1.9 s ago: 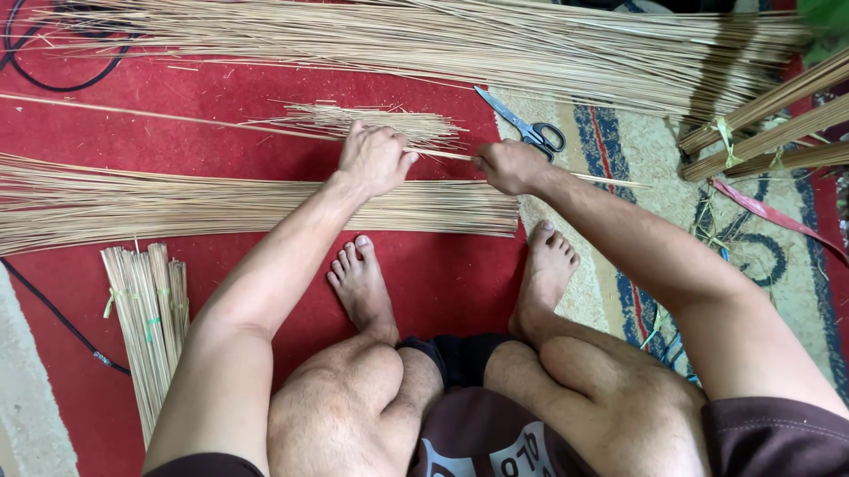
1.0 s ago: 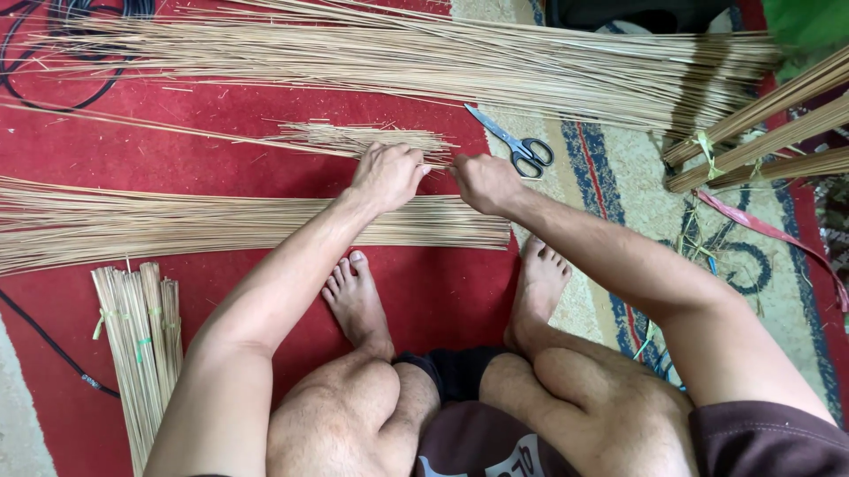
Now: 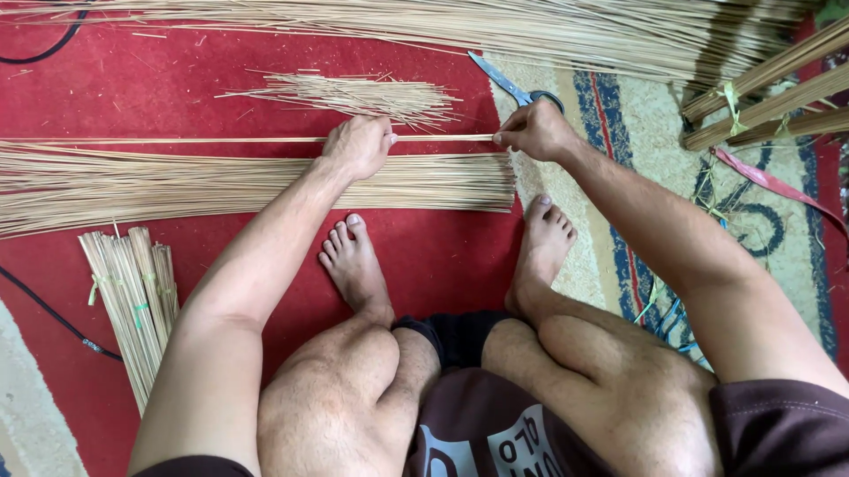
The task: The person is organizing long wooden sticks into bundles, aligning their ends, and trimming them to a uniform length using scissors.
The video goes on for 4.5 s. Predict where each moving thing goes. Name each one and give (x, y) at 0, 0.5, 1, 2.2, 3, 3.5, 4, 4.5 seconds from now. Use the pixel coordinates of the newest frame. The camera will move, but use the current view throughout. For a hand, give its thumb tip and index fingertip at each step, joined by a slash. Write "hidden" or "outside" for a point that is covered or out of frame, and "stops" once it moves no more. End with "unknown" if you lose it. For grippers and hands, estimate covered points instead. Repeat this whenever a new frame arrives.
long thin wooden sticks: (225, 139) (233, 158) (235, 155) (237, 155) hidden hidden hidden hidden
left hand: (387, 140)/(385, 146) (381, 160)/(380, 164) (374, 169)/(372, 170) (367, 172)/(362, 165) (369, 173)/(364, 167) (390, 86)/(389, 82) stops
right hand: (505, 140)/(499, 138) (512, 158)/(507, 153) (515, 163)/(511, 158) (517, 166)/(518, 163) (522, 171)/(526, 171) (519, 76)/(526, 53) (510, 50)/(509, 54) (480, 42)/(484, 46)

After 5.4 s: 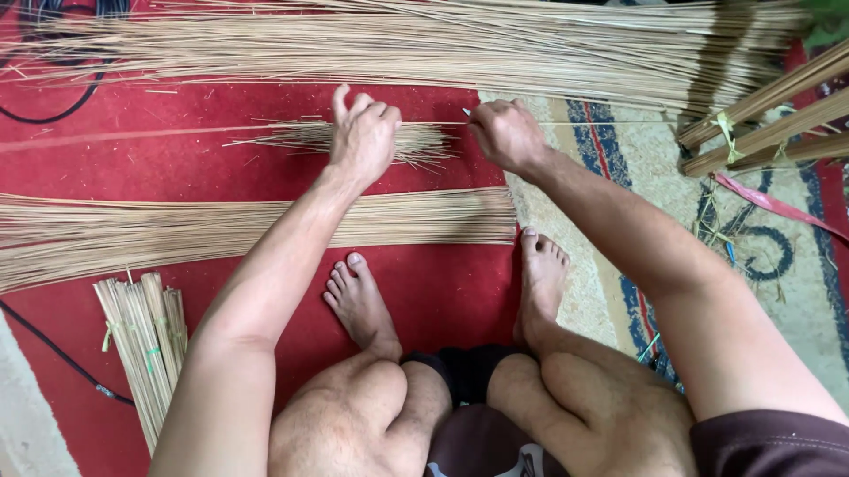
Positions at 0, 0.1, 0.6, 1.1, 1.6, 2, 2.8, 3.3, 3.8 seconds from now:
long thin wooden sticks: (332, 125) (333, 130) (314, 142) (284, 134) (247, 109) (235, 148) (244, 178) (236, 197) (240, 184)
left hand: (387, 127)/(391, 126) (368, 128)/(366, 129) (404, 137)/(401, 136) (403, 141)/(401, 138) (361, 124)/(359, 122) (388, 159)/(388, 161) (389, 190)/(391, 195) (388, 198)/(390, 201) (378, 172)/(381, 168)
right hand: (472, 127)/(474, 130) (484, 129)/(487, 124) (448, 140)/(449, 135) (472, 146)/(471, 141) (507, 144)/(503, 145) (491, 172)/(493, 171) (496, 198)/(497, 192) (501, 196)/(507, 194) (508, 145)/(504, 140)

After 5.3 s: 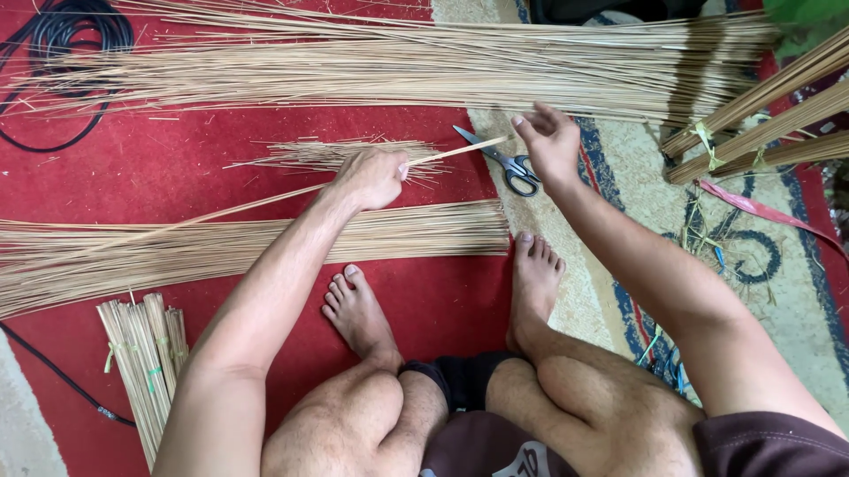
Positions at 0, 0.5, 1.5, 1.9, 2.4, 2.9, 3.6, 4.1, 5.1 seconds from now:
long thin wooden sticks: (245, 207) (244, 162) (311, 166) (370, 173) (398, 181) (411, 185) (454, 190) (497, 207) (467, 214)
left hand: (394, 177)/(400, 180) (412, 196)/(421, 189) (391, 180)/(389, 186) (426, 194)/(421, 198) (414, 188)/(413, 194) (382, 184)/(383, 187) (364, 168)/(369, 156) (358, 129)/(370, 131) (313, 117)/(322, 103)
right hand: (516, 120)/(533, 104) (450, 190)/(456, 198) (490, 199)/(496, 207) (459, 204)/(464, 214) (469, 210)/(471, 218) (500, 213)/(505, 216) (479, 201)/(471, 207) (475, 193)/(470, 201) (480, 223)/(479, 229)

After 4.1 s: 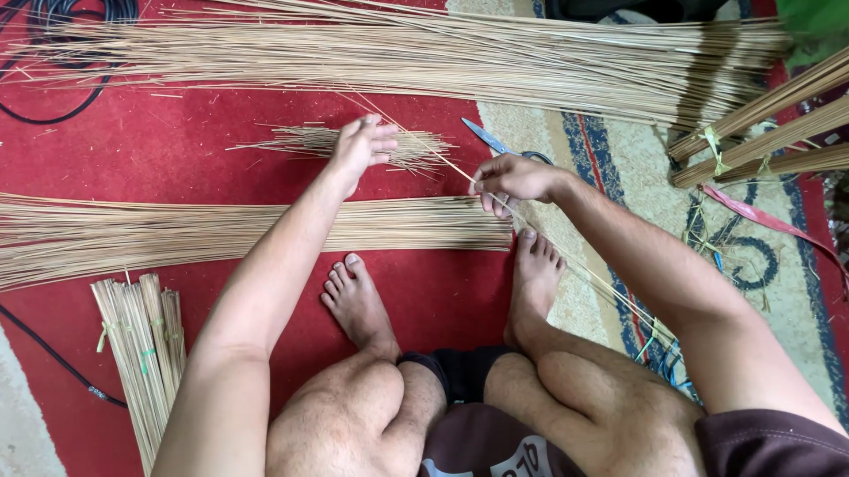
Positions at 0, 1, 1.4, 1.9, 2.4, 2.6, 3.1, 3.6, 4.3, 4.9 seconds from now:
scissors with black handles: (505, 151) (505, 151) (511, 156) (509, 152) (479, 163) (454, 168) (448, 164) (442, 165) stops
long thin wooden sticks: (501, 203) (470, 208) (455, 214) (449, 231) (447, 258) (446, 264) (449, 270) stops
left hand: (365, 117)/(376, 120) (319, 103)/(329, 89) (326, 103)/(340, 94) (331, 108)/(343, 99) (353, 140)/(368, 141) (356, 146)/(371, 150) (377, 156)/(391, 161) (387, 158)/(401, 163) stops
right hand: (480, 188)/(474, 196) (484, 218)/(482, 224) (523, 173)/(537, 167) (520, 180)/(533, 167) (476, 180)/(496, 176) (459, 189)/(475, 191) (447, 185)/(470, 191) (441, 188)/(465, 192) stops

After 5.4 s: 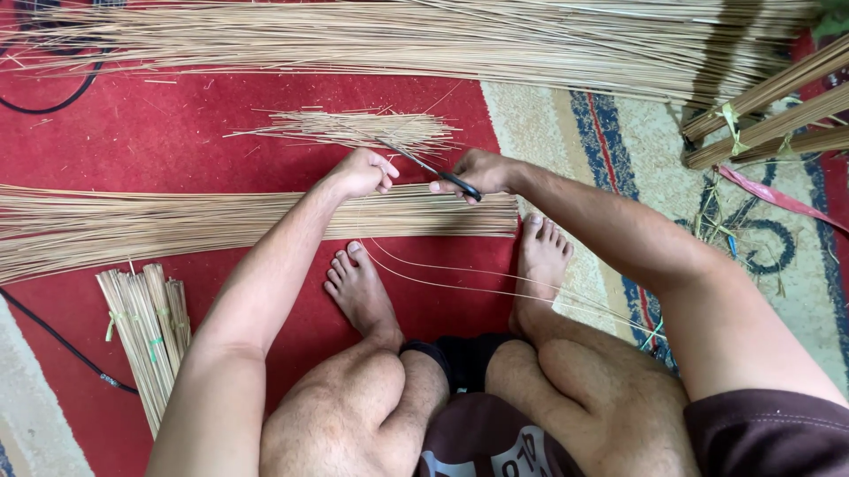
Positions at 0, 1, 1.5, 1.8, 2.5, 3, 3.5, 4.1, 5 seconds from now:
scissors with black handles: (435, 171) (509, 130) (520, 136) stops
long thin wooden sticks: (471, 280) (492, 224) (489, 193) (489, 189) (480, 183) (480, 180) (449, 159) (367, 146) (268, 146)
left hand: (382, 168)/(395, 174) (329, 81)/(340, 73) (305, 89)/(316, 78) (389, 102)/(374, 70) (372, 133)/(374, 132) (421, 156)/(424, 153) (396, 159)/(397, 154) (370, 153)/(367, 151) (391, 152)/(385, 149)
right hand: (437, 190)/(461, 199) (529, 142)/(536, 145) (448, 163)/(445, 177) (446, 158)/(444, 173) (457, 169)/(456, 180) (444, 163)/(442, 175) (466, 166)/(466, 173) (495, 158)/(498, 165) (488, 154)/(492, 156)

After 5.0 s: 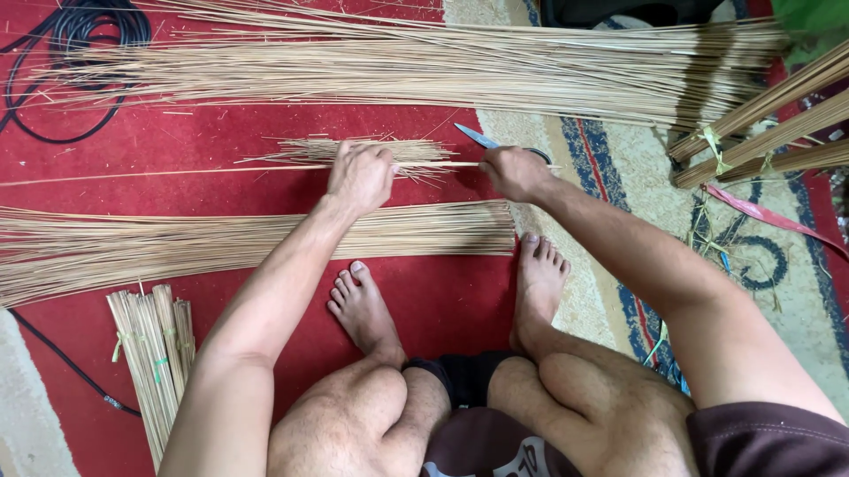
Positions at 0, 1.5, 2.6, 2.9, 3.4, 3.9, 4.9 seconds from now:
long thin wooden sticks: (272, 168) (253, 217) stops
left hand: (389, 171)/(383, 168) (391, 202)/(393, 208) (383, 214)/(384, 218) (383, 213)/(383, 214) (378, 213)/(379, 213) stops
right hand: (483, 170)/(487, 172) (514, 188)/(512, 186) (514, 206)/(513, 203) (515, 201)/(516, 199) (523, 208)/(520, 207) (522, 208)/(521, 209) (523, 208)/(528, 209)

